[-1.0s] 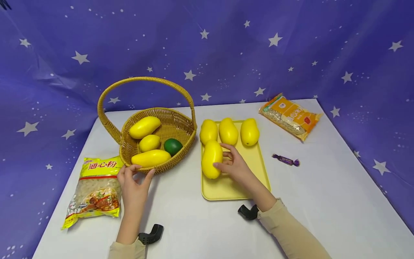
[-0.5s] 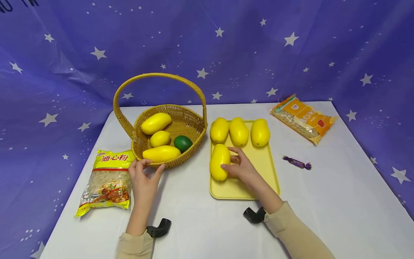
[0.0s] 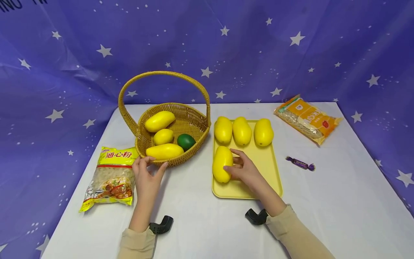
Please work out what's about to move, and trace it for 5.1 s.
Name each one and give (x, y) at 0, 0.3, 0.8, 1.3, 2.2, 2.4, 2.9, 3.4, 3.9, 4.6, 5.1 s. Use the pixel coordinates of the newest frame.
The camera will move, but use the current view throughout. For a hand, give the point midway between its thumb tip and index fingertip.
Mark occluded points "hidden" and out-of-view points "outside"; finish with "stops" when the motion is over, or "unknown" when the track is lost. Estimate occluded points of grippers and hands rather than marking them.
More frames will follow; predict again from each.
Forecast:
yellow mango: (165, 151) (165, 151) (165, 151) (165, 151) (165, 151) (165, 151) (165, 151) (159, 151) (159, 150) (162, 137) (185, 135)
right hand: (225, 159) (226, 159) (225, 159) (228, 160) (188, 136) (173, 137) (160, 148) (160, 150) (160, 149) (164, 134) (190, 133)

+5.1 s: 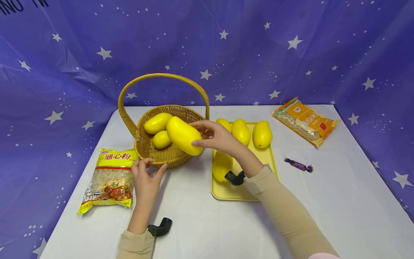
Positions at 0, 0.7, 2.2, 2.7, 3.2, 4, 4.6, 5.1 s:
yellow mango: (184, 136) (240, 154) (243, 165) stops
right hand: (190, 134) (248, 153) (248, 163) (248, 163) (252, 161) (225, 127) (169, 115) (172, 118)

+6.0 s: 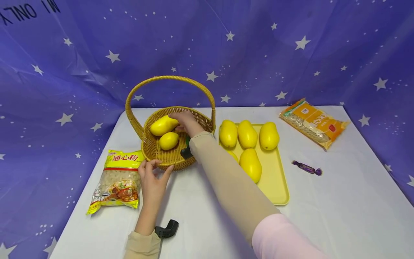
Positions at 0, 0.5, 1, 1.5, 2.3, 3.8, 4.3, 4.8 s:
yellow mango: (164, 125) (164, 126) (158, 133) (157, 136) (160, 122) (275, 158) (275, 168) (273, 169)
right hand: (172, 114) (175, 119) (163, 123) (160, 126) (161, 108) (278, 143) (276, 153) (272, 154)

